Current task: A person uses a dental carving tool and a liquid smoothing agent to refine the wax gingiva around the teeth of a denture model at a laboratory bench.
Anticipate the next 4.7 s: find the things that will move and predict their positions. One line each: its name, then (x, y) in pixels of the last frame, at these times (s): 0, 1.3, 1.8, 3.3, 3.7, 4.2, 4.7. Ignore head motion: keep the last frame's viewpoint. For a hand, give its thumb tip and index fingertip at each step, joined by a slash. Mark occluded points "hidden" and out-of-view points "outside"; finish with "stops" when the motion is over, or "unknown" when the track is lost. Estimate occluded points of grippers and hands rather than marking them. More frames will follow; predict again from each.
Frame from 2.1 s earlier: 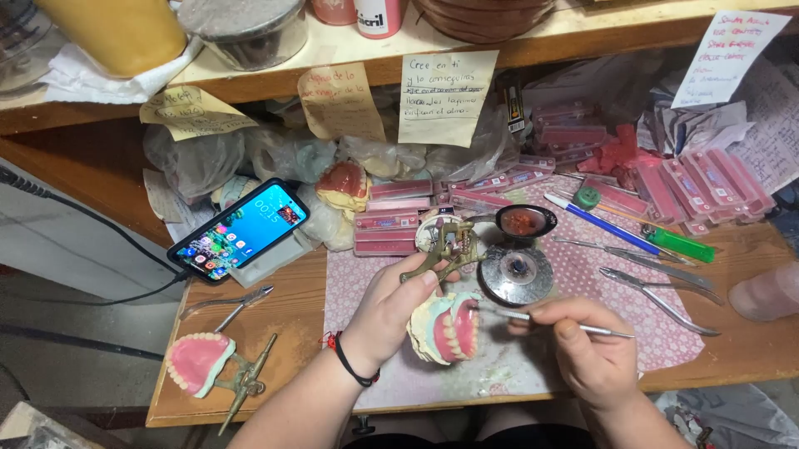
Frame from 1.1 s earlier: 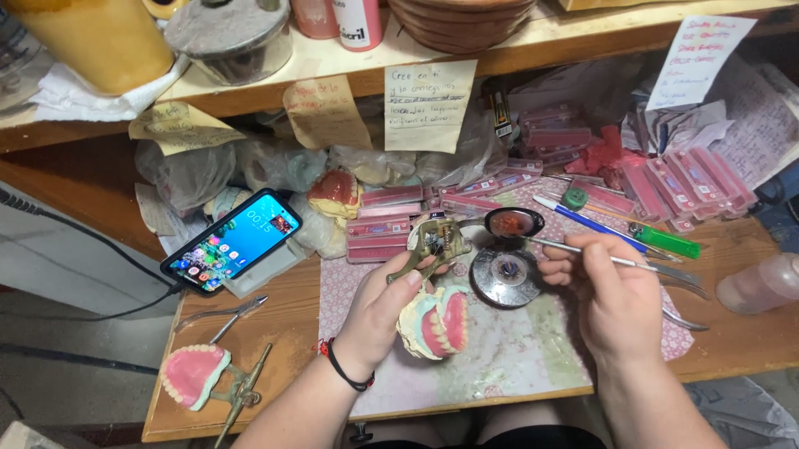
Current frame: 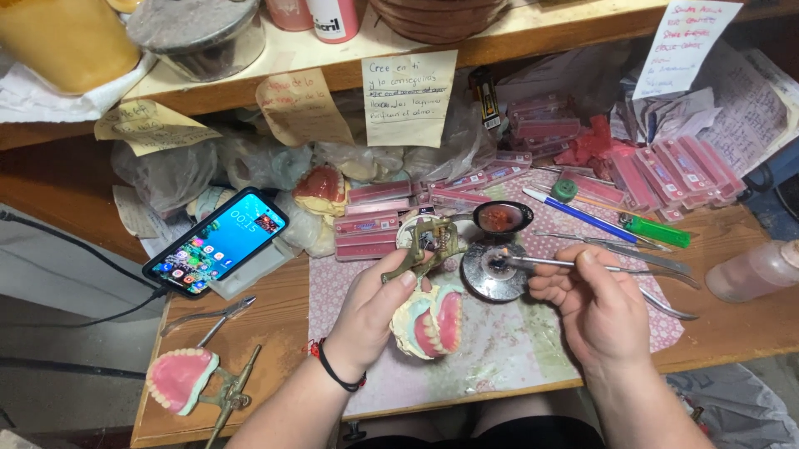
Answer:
metal dental wax carving tool: (577, 266) (539, 336) (572, 271) (574, 271) (562, 300) (537, 351) (585, 274)
right hand: (583, 255)/(561, 256) (547, 342)/(520, 334) (567, 263)/(552, 262) (582, 261)/(565, 262) (577, 300)/(557, 289) (536, 358)/(510, 348) (581, 265)/(571, 266)

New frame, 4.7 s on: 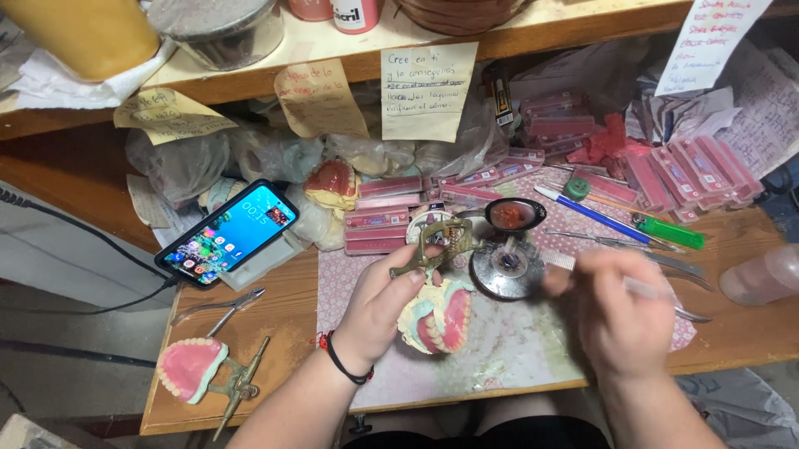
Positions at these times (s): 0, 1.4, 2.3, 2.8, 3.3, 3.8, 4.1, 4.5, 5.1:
metal dental wax carving tool: (597, 273) (549, 338) (549, 326) (596, 249) (591, 248) (535, 327) (535, 335) (542, 326) (584, 277)
right hand: (593, 264)/(583, 265) (554, 345)/(531, 337) (552, 335)/(530, 320) (589, 239)/(574, 238) (594, 241)/(580, 237) (540, 335)/(517, 321) (536, 343)/(515, 331) (541, 336)/(521, 321) (586, 268)/(566, 267)

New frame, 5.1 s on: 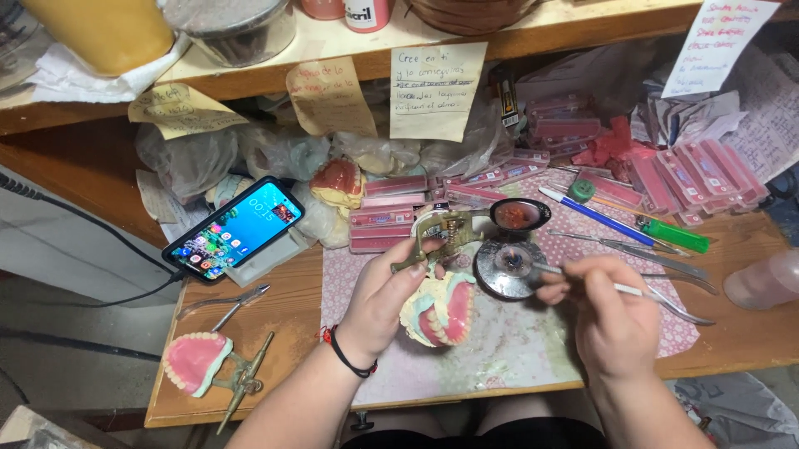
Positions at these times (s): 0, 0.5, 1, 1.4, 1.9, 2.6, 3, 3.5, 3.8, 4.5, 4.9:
metal dental wax carving tool: (588, 279) (584, 269) (590, 272) (587, 271) (556, 342) (533, 361) (535, 361) (539, 371) (542, 367) (589, 274) (587, 272)
left hand: (423, 264)/(447, 247) (417, 274)/(432, 244) (420, 277)/(437, 250) (421, 270)/(433, 243) (429, 275)/(447, 262) (420, 276)/(439, 263) (418, 276)/(439, 243) (412, 274)/(425, 257) (413, 273)/(426, 259) (418, 271)/(430, 249) (426, 272)/(440, 238)
right hand: (591, 270)/(570, 269) (589, 258)/(569, 259) (593, 262)/(571, 262) (595, 260)/(574, 261) (565, 356)/(533, 342) (539, 376)/(510, 357) (539, 376)/(513, 356) (541, 386)/(515, 365) (545, 383)/(520, 361) (584, 266)/(569, 262) (593, 262)/(572, 261)

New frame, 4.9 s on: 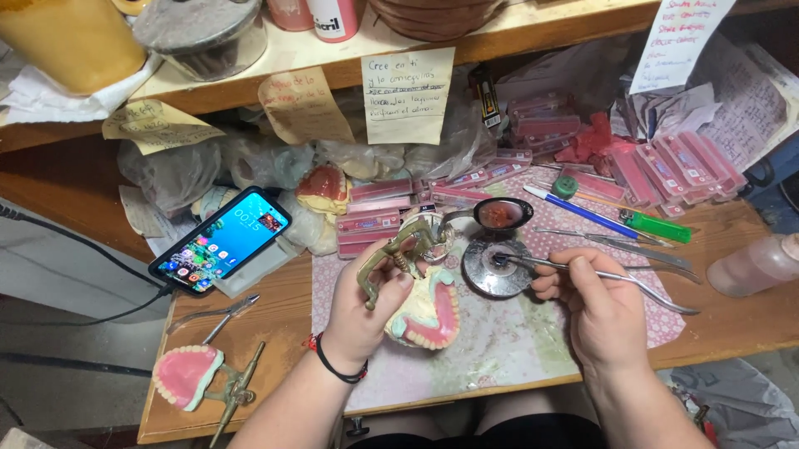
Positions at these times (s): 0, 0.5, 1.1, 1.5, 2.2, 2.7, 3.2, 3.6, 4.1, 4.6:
metal dental wax carving tool: (571, 268) (581, 238) (572, 272) (531, 338) (534, 351) (536, 346) (587, 243) (597, 247) (559, 308) (533, 312)
left hand: (409, 277)/(422, 242) (409, 273)/(417, 234) (408, 271)/(419, 246) (407, 270)/(418, 238) (405, 269)/(419, 243) (406, 270)/(416, 240) (404, 271)/(408, 238) (424, 284)/(419, 243) stops
right hand: (575, 258)/(555, 258) (581, 228)/(565, 229) (586, 262)/(564, 265) (547, 341)/(523, 337) (553, 365)/(526, 349) (554, 358)/(530, 342) (593, 230)/(573, 233) (602, 234)/(576, 235) (578, 307)/(551, 302) (546, 317)/(522, 310)

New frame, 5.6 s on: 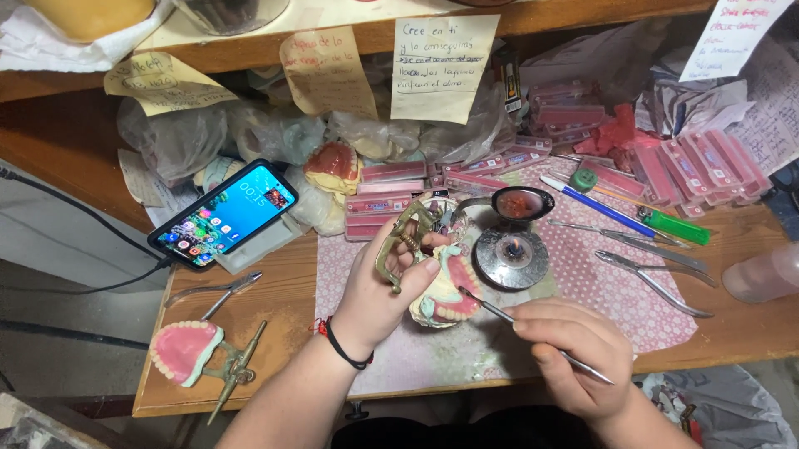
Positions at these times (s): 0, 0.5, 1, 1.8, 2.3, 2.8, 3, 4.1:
metal dental wax carving tool: (536, 335) (544, 331) (584, 268) (556, 313) (561, 317) (610, 254) (604, 232) (577, 312)
left hand: (436, 263)/(433, 217) (434, 262)/(431, 221) (434, 267)/(429, 227) (435, 272)/(435, 233) (436, 274)/(433, 221) (442, 278)/(438, 234) (449, 285)/(432, 225) (449, 301)/(428, 234)
right hand: (540, 350)/(521, 330) (545, 349)/(526, 329) (600, 260)/(572, 257) (572, 314)/(547, 309) (576, 318)/(550, 313) (612, 240)/(594, 241) (611, 220)/(589, 220) (592, 321)/(568, 308)

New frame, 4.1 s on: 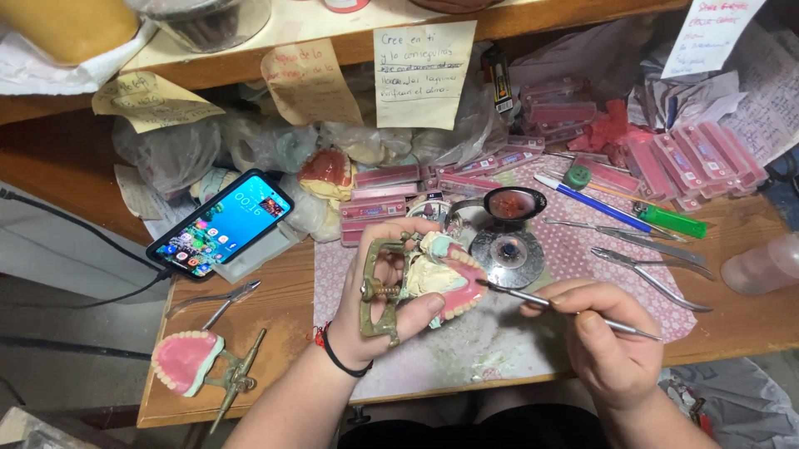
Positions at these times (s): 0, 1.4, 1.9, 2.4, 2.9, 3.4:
lower denture model on brass articulator: (431, 278) (433, 275) (424, 270) (415, 271) (332, 312) (306, 345)
metal dental wax carving tool: (568, 311) (551, 326) (603, 239) (633, 255) (594, 284) (593, 285)
left hand: (437, 304)/(415, 237) (440, 302)/(413, 236) (425, 286)/(406, 231) (390, 249)/(405, 221) (264, 287)/(325, 269) (240, 334)/(308, 306)
right hand: (583, 319)/(559, 306) (563, 344)/(536, 321) (601, 237)/(592, 232) (637, 276)/(618, 244) (583, 286)/(575, 276) (345, 433)/(349, 343)

